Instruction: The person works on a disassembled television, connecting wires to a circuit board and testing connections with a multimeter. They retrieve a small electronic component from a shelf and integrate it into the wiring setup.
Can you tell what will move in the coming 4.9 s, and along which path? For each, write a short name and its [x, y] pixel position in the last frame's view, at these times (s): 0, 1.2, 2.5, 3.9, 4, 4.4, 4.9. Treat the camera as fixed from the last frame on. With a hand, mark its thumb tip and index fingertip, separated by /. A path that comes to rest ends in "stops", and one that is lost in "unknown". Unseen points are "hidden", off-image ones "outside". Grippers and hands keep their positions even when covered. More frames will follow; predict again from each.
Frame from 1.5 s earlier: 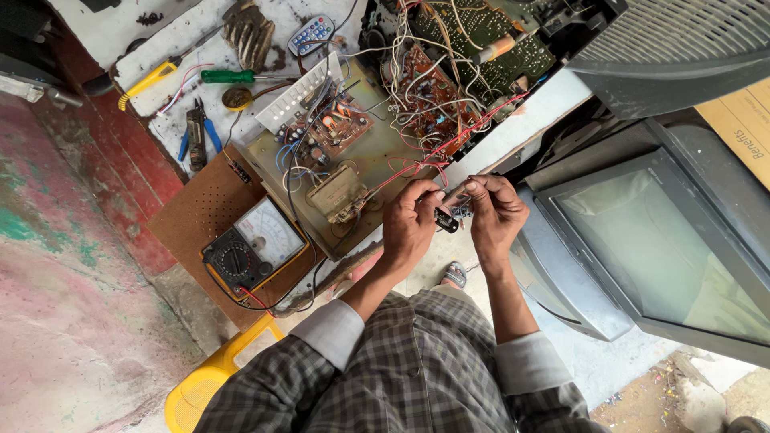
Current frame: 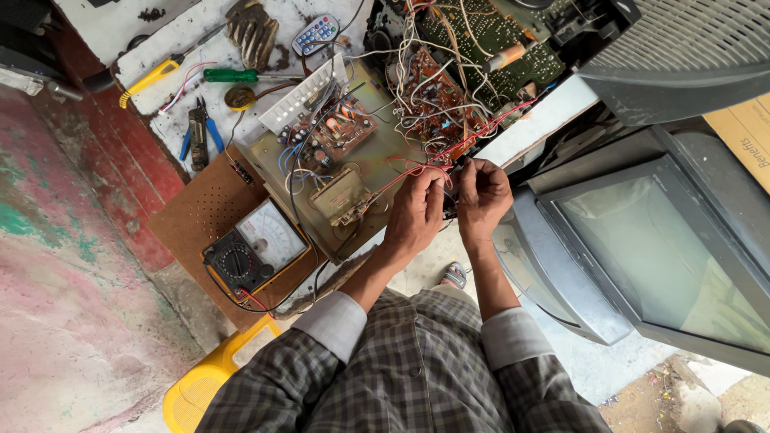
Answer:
left hand: [443, 182]/[442, 174] [431, 175]/[431, 171] [437, 170]/[437, 162] [433, 215]/[432, 206] [435, 214]/[428, 210] [438, 212]/[431, 202] [429, 188]/[436, 181]

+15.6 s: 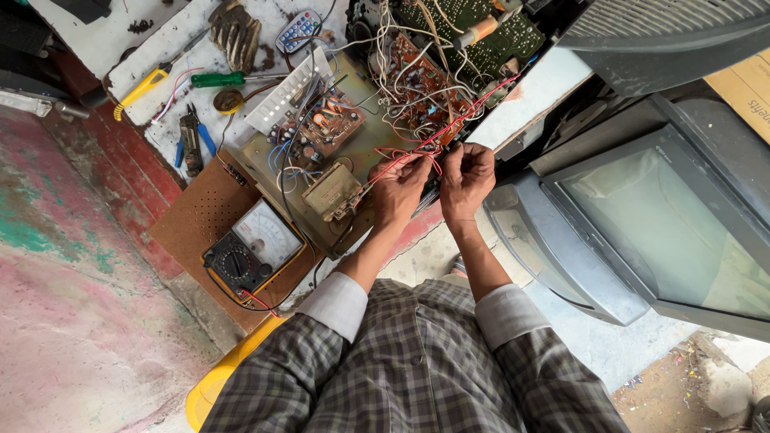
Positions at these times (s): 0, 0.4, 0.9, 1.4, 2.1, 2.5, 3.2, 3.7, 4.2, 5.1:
small black audio module: [431, 192] [431, 191] [431, 192] [432, 191] [430, 194] [430, 193] [431, 192] [431, 192] [431, 191] [444, 210]
left hand: [429, 157]/[430, 151] [428, 158]/[429, 153] [429, 158]/[430, 153] [428, 160]/[429, 155] [429, 158]/[430, 154] [429, 156]/[429, 153] [429, 156]/[429, 154] [429, 156]/[429, 153] [430, 155]/[429, 152] [440, 196]/[435, 184]
right hand: [459, 146]/[461, 153] [459, 145]/[461, 152] [459, 145]/[461, 153] [459, 145]/[461, 152] [458, 145]/[460, 154] [458, 146]/[460, 154] [459, 145]/[461, 153] [458, 145]/[460, 155] [458, 146]/[460, 154] [481, 164]/[479, 171]

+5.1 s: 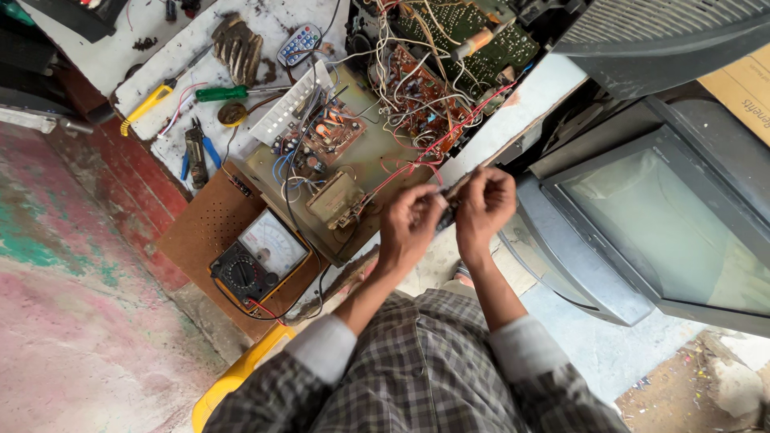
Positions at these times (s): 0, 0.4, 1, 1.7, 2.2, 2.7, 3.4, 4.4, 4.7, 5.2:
small black audio module: [446, 215] [432, 266] [205, 226] [70, 227] outside outside [106, 68] outside outside outside
left hand: [443, 202]/[437, 189] [422, 273]/[428, 242] [202, 244]/[209, 212] [79, 236]/[82, 212] outside outside [103, 68]/[118, 56] outside outside outside
right hand: [482, 169]/[480, 175] [476, 226]/[477, 226] [221, 239]/[229, 215] [75, 224]/[89, 222] outside [38, 119]/[44, 128] [123, 94]/[126, 101] outside outside outside

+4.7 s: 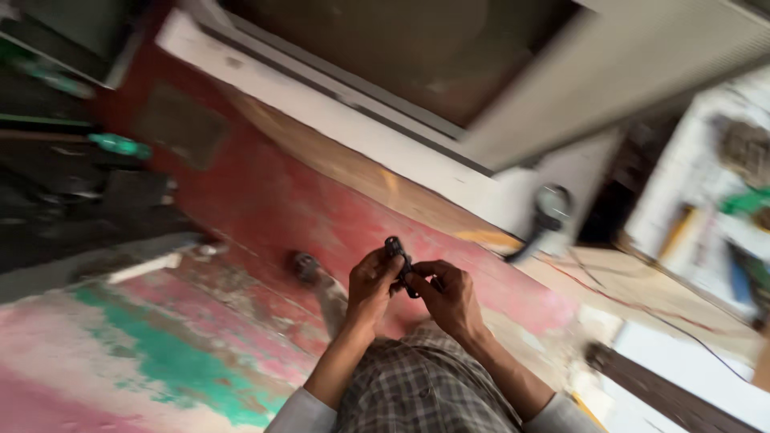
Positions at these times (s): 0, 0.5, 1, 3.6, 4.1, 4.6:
small black audio module: [401, 265] [112, 152] outside hidden hidden hidden
left hand: [397, 259]/[399, 252] [101, 139]/[106, 139] outside unknown
right hand: [412, 278]/[411, 273] [201, 170]/[201, 176] outside [714, 65]/[706, 71] [697, 68]/[689, 69] outside

